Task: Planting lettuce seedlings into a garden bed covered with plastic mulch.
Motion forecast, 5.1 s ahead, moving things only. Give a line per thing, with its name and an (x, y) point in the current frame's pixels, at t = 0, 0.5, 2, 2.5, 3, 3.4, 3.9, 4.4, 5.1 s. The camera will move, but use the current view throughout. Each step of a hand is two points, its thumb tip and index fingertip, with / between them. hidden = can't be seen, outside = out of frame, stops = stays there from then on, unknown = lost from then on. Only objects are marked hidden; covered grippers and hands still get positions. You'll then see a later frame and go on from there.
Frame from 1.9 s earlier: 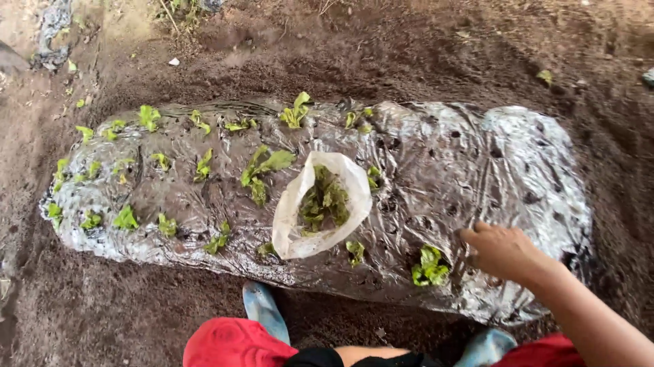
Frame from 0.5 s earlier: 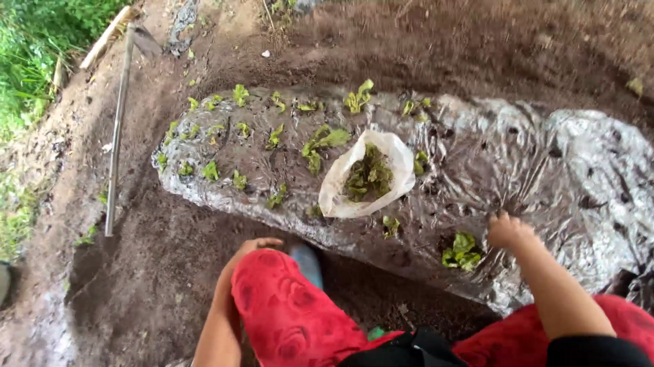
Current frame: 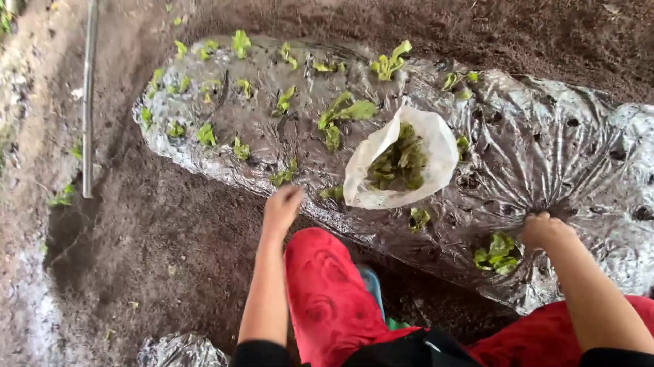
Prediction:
large leafy lettuce seedling: hidden hidden hidden hidden (408, 137) (455, 156) (498, 233) (524, 254) (503, 239)
left hand: (309, 193)/(309, 193) (396, 171)/(396, 152) (370, 160)/(365, 131) (408, 166)/(412, 147) (404, 145)/(402, 132) (438, 161)/(442, 161) (501, 235)/(510, 232) (527, 296)/(536, 295) (499, 244)/(502, 246)
right hand: (525, 237)/(529, 226) (583, 226)/(589, 206) unknown

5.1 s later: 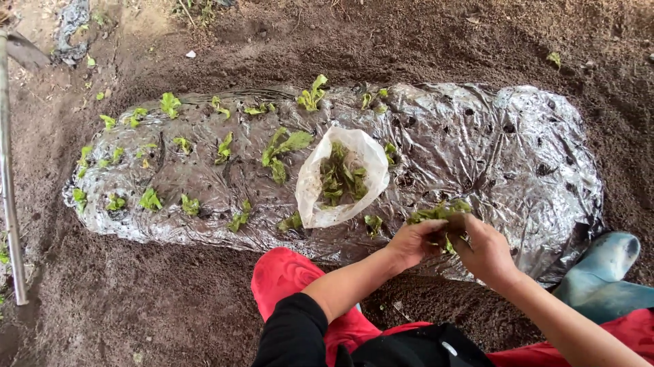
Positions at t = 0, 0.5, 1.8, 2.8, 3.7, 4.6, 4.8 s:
large leafy lettuce seedling: (441, 217) (428, 168) (441, 164) (447, 165) (444, 166) (447, 167) (451, 168)
left hand: (439, 223)/(444, 224) (437, 173)/(432, 178) (454, 175)/(448, 179) (447, 172)/(440, 177) (448, 173)/(441, 178) (454, 177)/(446, 180) (458, 181)/(452, 182)
right hand: (455, 239)/(452, 225) (486, 177)/(490, 161) (460, 173)/(483, 153) (475, 186)/(470, 174) (464, 190)/(464, 182) (472, 186)/(471, 176) (474, 187)/(476, 173)

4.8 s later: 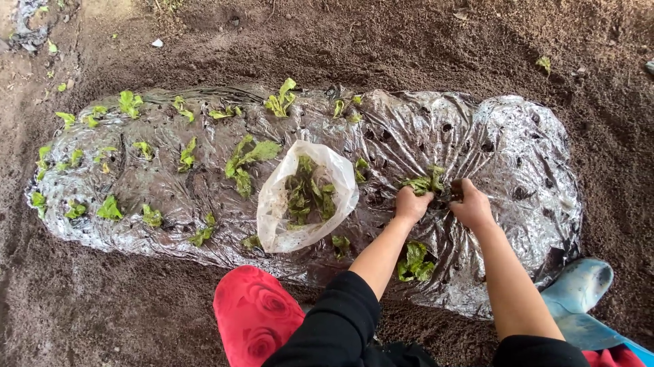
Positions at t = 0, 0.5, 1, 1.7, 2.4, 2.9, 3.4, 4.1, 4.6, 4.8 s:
large leafy lettuce seedling: (427, 183) (437, 185) (431, 189) (428, 198) stops
left hand: (434, 198)/(428, 197) (430, 199)/(428, 198) (408, 236)/(402, 229) (284, 200)/(292, 196) (278, 185)/(282, 176) (288, 204)/(293, 182) (296, 204)/(296, 203) (297, 198)/(298, 200) (295, 208)/(299, 191) (292, 206)/(294, 201)
right hand: (449, 206)/(452, 191) (450, 206)/(452, 191) (446, 209)/(450, 180) (436, 246)/(428, 226) (446, 332)/(417, 305) (450, 329)/(426, 305) (450, 324)/(425, 304) (449, 330)/(425, 306) stops

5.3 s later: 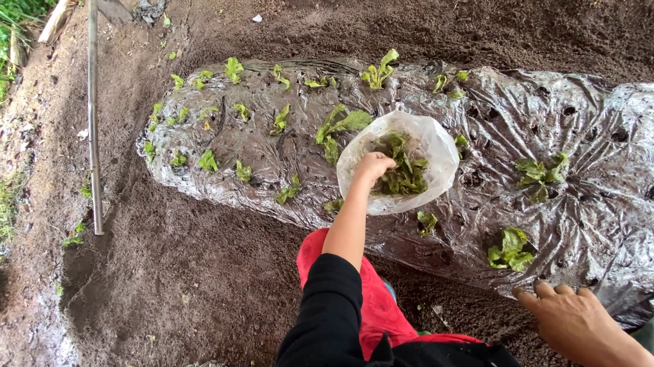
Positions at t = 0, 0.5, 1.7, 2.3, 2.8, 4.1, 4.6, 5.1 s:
small lettuce seedling: hidden hidden (401, 142) (414, 148) (501, 217) (495, 107) (502, 71) (495, 80)
left hand: (393, 166)/(389, 167) (405, 182)/(399, 179) (396, 146)/(395, 151) (403, 147)/(407, 144) (487, 214)/(496, 209) (505, 116)/(503, 119) (509, 83)/(499, 80) (499, 94)/(492, 96)
right hand: (548, 311)/(518, 294) (548, 309)/(515, 286) (546, 313)/(516, 288) (523, 293)/(507, 264) (524, 238)/(517, 223) (555, 147)/(547, 136) (531, 102)/(536, 96) (513, 101)/(532, 89)

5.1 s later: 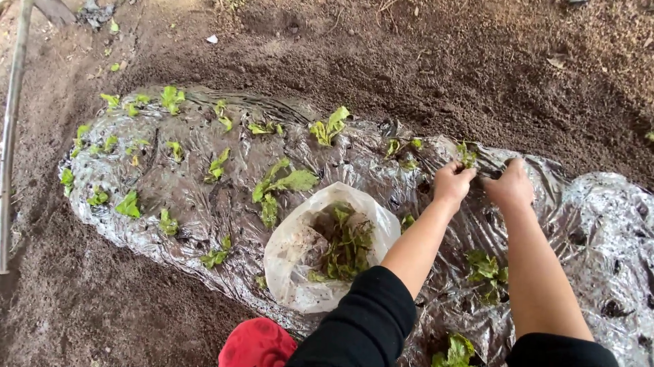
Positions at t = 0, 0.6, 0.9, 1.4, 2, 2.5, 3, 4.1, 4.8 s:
small lettuce seedling: (467, 155) (466, 161) (466, 164) (478, 167) (484, 167) (481, 169) stops
left hand: (471, 172)/(463, 172) (474, 172)/(459, 169) (474, 179)/(457, 172) (481, 177)/(465, 168) (489, 181)/(486, 184) (479, 183)/(473, 177) (481, 183)/(473, 177) (476, 184)/(469, 177) (472, 188)/(468, 179)
right hand: (486, 182)/(506, 170) (482, 186)/(525, 164) (491, 189)/(520, 162) (505, 196)/(502, 181) (495, 195)/(494, 189) (477, 196)/(483, 187) (478, 199)/(485, 186) (479, 198)/(479, 182) (482, 194)/(480, 186)

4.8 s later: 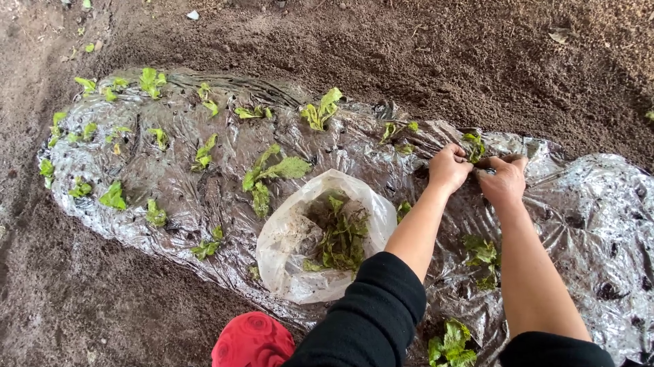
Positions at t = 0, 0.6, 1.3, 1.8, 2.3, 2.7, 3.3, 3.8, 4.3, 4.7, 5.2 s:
left hand: (470, 168)/(465, 159) (470, 167)/(466, 160) (447, 204)/(461, 170) (306, 264)/(310, 238) (295, 244)/(300, 231) (321, 260)/(328, 255) (348, 253)/(344, 237) (335, 227)/(334, 221) (333, 235)/(334, 227) (337, 229)/(332, 213) (335, 227)/(338, 218)
right hand: (480, 174)/(478, 167) (477, 173)/(479, 164) (487, 184)/(501, 153) (508, 258)/(514, 203) outside outside outside outside outside outside outside

